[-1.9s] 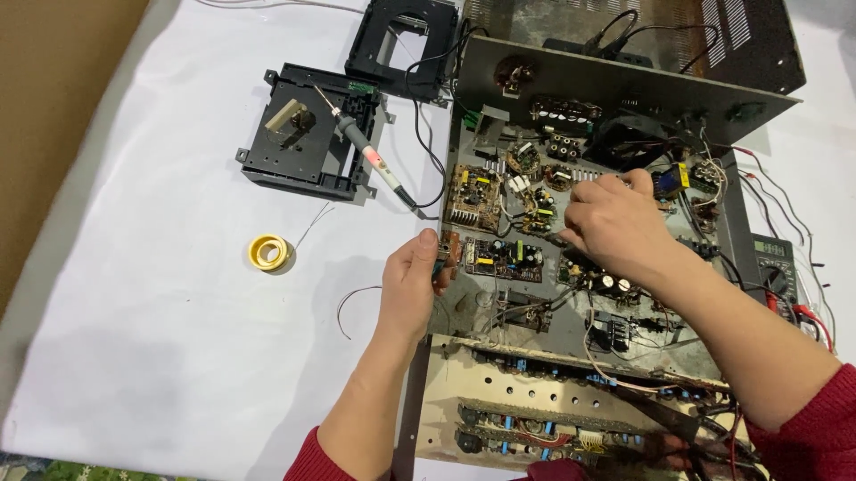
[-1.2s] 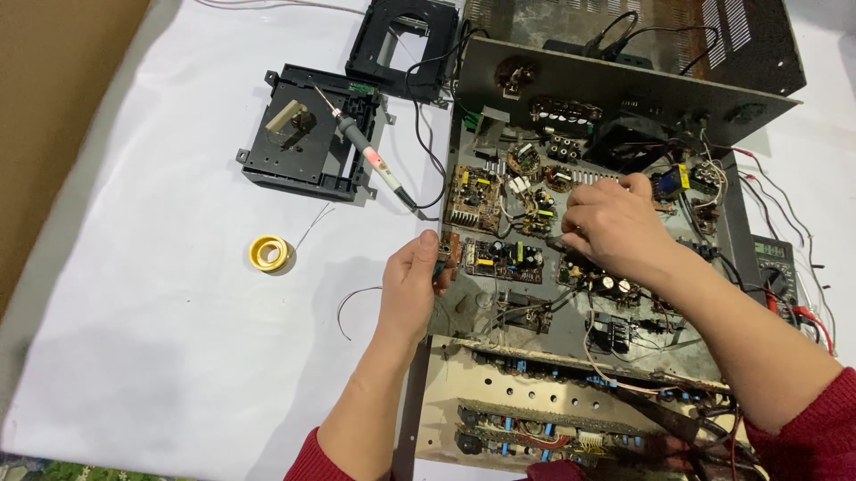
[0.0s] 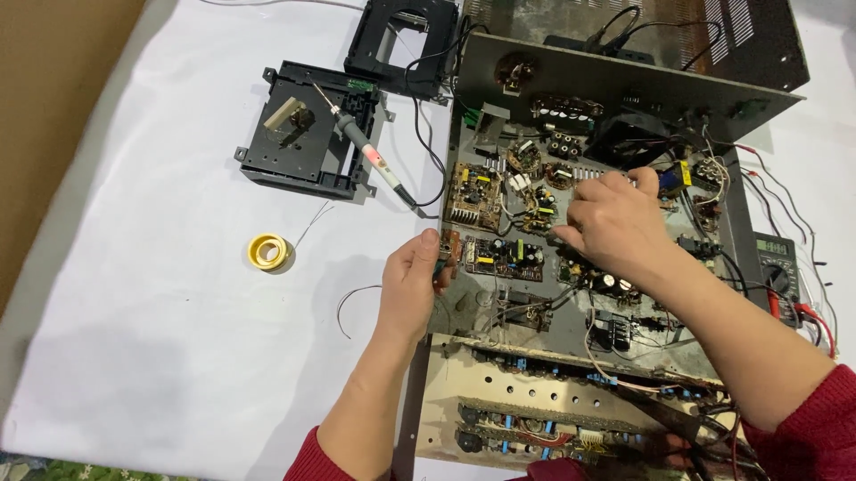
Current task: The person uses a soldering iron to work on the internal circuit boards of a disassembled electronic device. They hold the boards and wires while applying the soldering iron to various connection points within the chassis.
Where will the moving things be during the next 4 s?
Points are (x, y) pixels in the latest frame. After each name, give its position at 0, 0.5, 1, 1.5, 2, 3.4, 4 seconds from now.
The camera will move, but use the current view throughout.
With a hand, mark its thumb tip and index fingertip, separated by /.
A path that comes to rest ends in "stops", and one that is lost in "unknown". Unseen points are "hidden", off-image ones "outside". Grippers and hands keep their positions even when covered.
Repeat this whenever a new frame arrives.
right hand: (559, 228)/(581, 221) (560, 233)/(575, 225) (557, 235)/(566, 231) (562, 237)/(565, 234) (567, 233)/(563, 231) (565, 232)/(560, 238) (566, 235)/(568, 233)

